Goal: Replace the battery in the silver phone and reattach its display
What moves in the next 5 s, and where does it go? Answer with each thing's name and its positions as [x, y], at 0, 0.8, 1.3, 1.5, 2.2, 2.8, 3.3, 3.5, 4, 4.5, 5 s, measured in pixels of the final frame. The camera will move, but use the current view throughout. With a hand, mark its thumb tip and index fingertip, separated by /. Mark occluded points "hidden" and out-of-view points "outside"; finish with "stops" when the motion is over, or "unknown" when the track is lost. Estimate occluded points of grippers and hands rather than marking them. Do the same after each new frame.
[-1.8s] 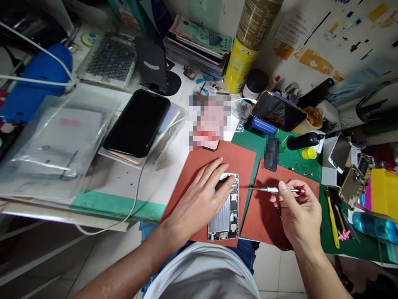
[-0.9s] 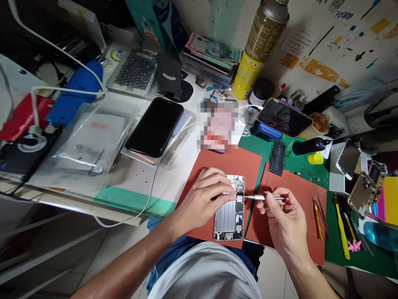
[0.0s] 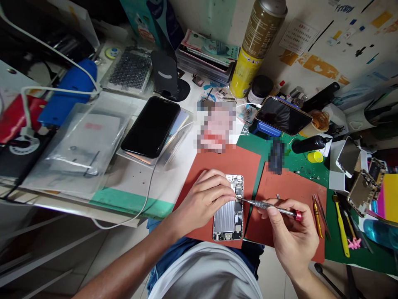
silver screwdriver with red cap: [271, 208] [271, 207] [271, 204] [286, 199] [265, 175] [257, 177] [253, 178] [253, 179] [250, 180] stops
left hand: [233, 197]/[236, 199] [236, 198]/[239, 199] [236, 197]/[238, 197] [235, 197]/[239, 193] [237, 196]/[239, 178] [235, 195]/[238, 180] [232, 196]/[237, 183] [232, 196]/[234, 188] [231, 197]/[230, 196] stops
right hand: [270, 209]/[281, 209] [272, 211]/[281, 207] [275, 207]/[282, 203] [284, 205]/[296, 200] [263, 182]/[267, 172] [255, 182]/[255, 175] [253, 180]/[252, 176] [253, 179]/[251, 176] [249, 181]/[248, 181] [248, 179]/[240, 180] [249, 180]/[244, 184]

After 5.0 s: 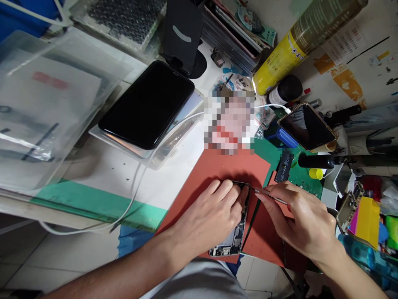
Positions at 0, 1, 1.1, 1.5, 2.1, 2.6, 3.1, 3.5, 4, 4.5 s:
silver screwdriver with red cap: [270, 196] [269, 198] [269, 198] [270, 199] [297, 198] [287, 207] [286, 202] [284, 200] [281, 201] [283, 203]
left hand: [235, 207]/[233, 204] [234, 208]/[232, 207] [234, 207]/[232, 207] [234, 207]/[232, 207] [237, 204]/[245, 188] [236, 202]/[250, 187] [237, 207]/[248, 194] [244, 217]/[249, 205] [243, 221]/[248, 209] [243, 219]/[247, 208]
right hand: [269, 197]/[267, 203] [265, 194]/[264, 201] [263, 194]/[266, 200] [262, 193]/[268, 205] [288, 192]/[303, 196] [286, 204]/[298, 208] [287, 198]/[296, 204] [282, 195]/[291, 202] [276, 194]/[280, 206] [282, 199]/[290, 204]

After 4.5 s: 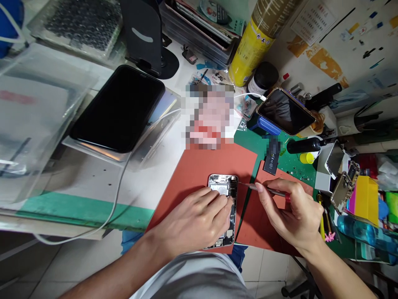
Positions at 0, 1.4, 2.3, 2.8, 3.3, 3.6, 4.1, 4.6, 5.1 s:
open silver phone body: [222, 211] [222, 211] [222, 212] [222, 212] [222, 212] [222, 212] [222, 218] [229, 210] [231, 220]
silver screwdriver with red cap: [265, 189] [261, 189] [320, 220] [297, 212] [300, 214] stops
black phone battery: [272, 155] [272, 155] [272, 155] [272, 155] [272, 155] [275, 158] [292, 226] [272, 244] [233, 224]
right hand: [263, 186]/[268, 189] [253, 187]/[254, 192] [319, 228]/[329, 232] [302, 221]/[295, 213] [267, 164]/[279, 165] [268, 166]/[275, 173] [321, 260]/[302, 238] [306, 272]/[288, 253] [262, 227]/[248, 217]

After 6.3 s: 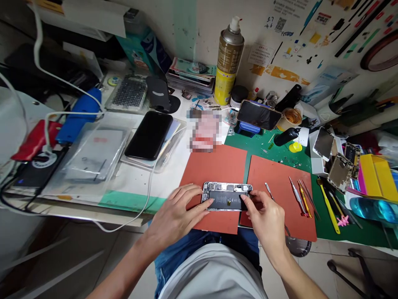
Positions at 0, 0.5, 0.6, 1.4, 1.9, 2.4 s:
open silver phone body: [227, 197] [227, 197] [229, 198] [231, 211] [223, 221] [224, 223]
black phone battery: [225, 200] [227, 201] [227, 201] [228, 212] [217, 219] [218, 220]
left hand: [203, 207]/[213, 200] [201, 207]/[210, 196] [196, 209]/[202, 198] [228, 229]/[230, 229] [235, 226]/[223, 211] [236, 229]/[224, 214]
right hand: [244, 195]/[248, 196] [239, 214]/[244, 188] [240, 213]/[244, 188] [247, 232]/[250, 205] [249, 234]/[246, 221] [240, 230]/[239, 228]

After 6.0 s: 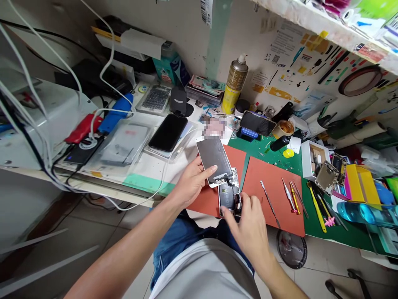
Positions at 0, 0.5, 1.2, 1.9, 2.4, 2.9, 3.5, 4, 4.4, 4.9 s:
phone display assembly: [215, 160] [224, 167] [226, 168] [232, 153] [240, 148] [243, 147] [247, 147] [250, 148] stops
left hand: [220, 166]/[218, 157] [231, 173]/[230, 167] [234, 176]/[231, 168] [237, 165]/[234, 156] [234, 162]/[231, 155] [230, 162]/[222, 159] [229, 162]/[221, 160] [229, 161]/[222, 161] [227, 160]/[221, 161] [227, 160]/[218, 161]
right hand: [228, 206]/[238, 195] [243, 189]/[240, 191] [243, 191]/[241, 193] [243, 183]/[240, 182] [234, 172]/[237, 170] stops

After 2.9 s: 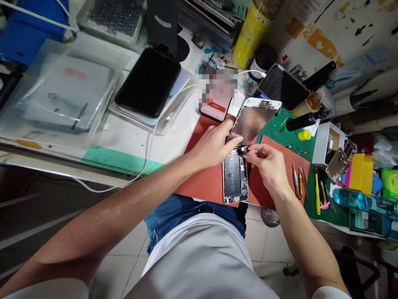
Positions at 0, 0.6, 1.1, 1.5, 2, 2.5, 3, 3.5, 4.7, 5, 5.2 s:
phone display assembly: [253, 121] [256, 123] [258, 124] [258, 123] [258, 122] [258, 122] stops
left hand: [243, 142]/[234, 138] [242, 142]/[232, 139] [241, 141]/[232, 140] [239, 139]/[231, 140] stops

